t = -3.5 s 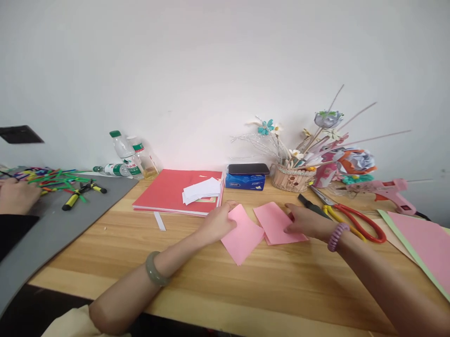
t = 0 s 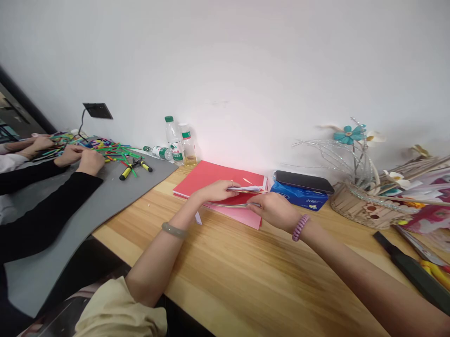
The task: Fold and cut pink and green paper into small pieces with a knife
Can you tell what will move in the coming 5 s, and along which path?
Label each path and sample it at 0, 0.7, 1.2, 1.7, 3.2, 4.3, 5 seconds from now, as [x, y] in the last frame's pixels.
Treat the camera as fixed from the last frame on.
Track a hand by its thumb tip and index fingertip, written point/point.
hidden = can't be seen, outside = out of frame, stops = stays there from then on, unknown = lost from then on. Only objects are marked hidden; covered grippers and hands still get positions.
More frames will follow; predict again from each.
light green paper sheet: hidden [238, 211] [237, 205] [238, 201] outside [397, 327] [343, 329]
left hand: [240, 193]/[246, 192] [235, 203]/[242, 190] [236, 191]/[241, 189] [229, 191]/[245, 188] outside/[293, 322] outside outside
right hand: [246, 206]/[244, 198] [249, 201]/[249, 194] [242, 226]/[241, 213] [243, 226]/[242, 213] unknown

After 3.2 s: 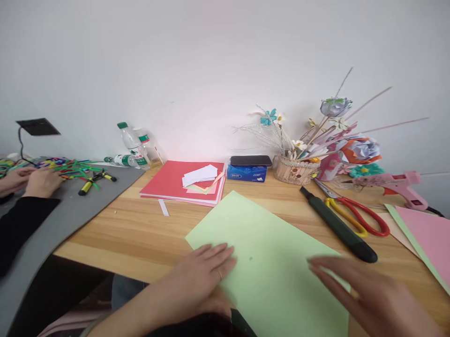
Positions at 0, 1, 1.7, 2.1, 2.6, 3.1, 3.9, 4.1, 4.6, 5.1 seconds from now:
light green paper sheet: [271, 262] [289, 236] [267, 251] [268, 250] [261, 240] [264, 231] [273, 225] [274, 216] [274, 213] [251, 203]
left hand: [231, 316]/[238, 260] [220, 305]/[241, 316] [233, 272]/[242, 266] [234, 239]/[234, 245] [225, 229]/[230, 217] [238, 217]/[239, 203] [243, 200]/[239, 201] [240, 192]/[236, 197] [235, 188]/[225, 196] [210, 174]/[202, 186]

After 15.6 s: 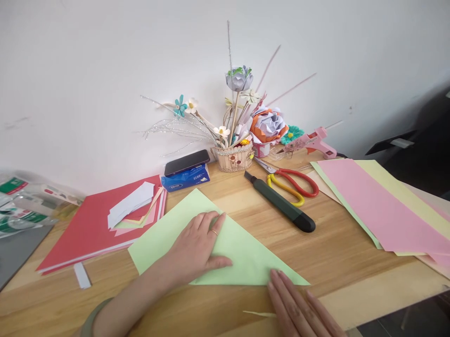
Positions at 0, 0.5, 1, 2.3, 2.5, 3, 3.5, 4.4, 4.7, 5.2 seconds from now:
light green paper sheet: [221, 245] [225, 244] [218, 241] [210, 243] [207, 239] [219, 253] [211, 251] [206, 252] [209, 250] [206, 256]
left hand: [233, 263]/[225, 215] [233, 260]/[226, 216] [235, 263]/[227, 216] [227, 250]/[227, 232] [243, 275]/[249, 257] [222, 250]/[228, 242] [201, 251]/[211, 224] [194, 249]/[204, 230] [202, 245]/[210, 222] [199, 230]/[206, 217]

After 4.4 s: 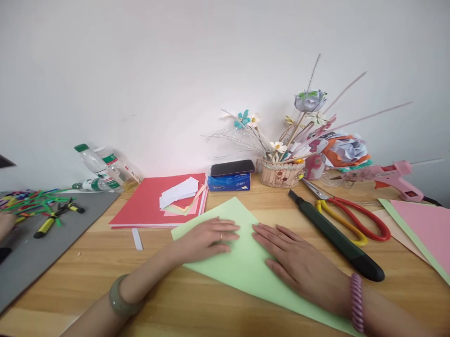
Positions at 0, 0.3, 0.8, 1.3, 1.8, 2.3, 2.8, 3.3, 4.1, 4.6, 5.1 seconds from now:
light green paper sheet: [243, 260] [245, 259] [241, 264] [239, 258] [235, 259] [236, 262] [222, 266] [233, 259] [233, 266] [229, 252] [212, 266]
left hand: [231, 253]/[241, 238] [239, 251]/[249, 232] [236, 236]/[243, 226] [229, 229]/[242, 220] [222, 226]/[236, 222] [227, 247]/[235, 221] [223, 227]/[234, 220] [222, 227]/[233, 220] [234, 239]/[234, 219] [302, 309]/[298, 262] outside/[287, 299]
right hand: [266, 262]/[251, 237] [269, 255]/[252, 235] [253, 264]/[250, 235] [252, 269]/[246, 235] [248, 270]/[239, 238] [274, 289]/[263, 241] outside/[223, 257] outside/[178, 335] [305, 324]/[309, 261] [308, 327]/[315, 260] [309, 326]/[318, 259]

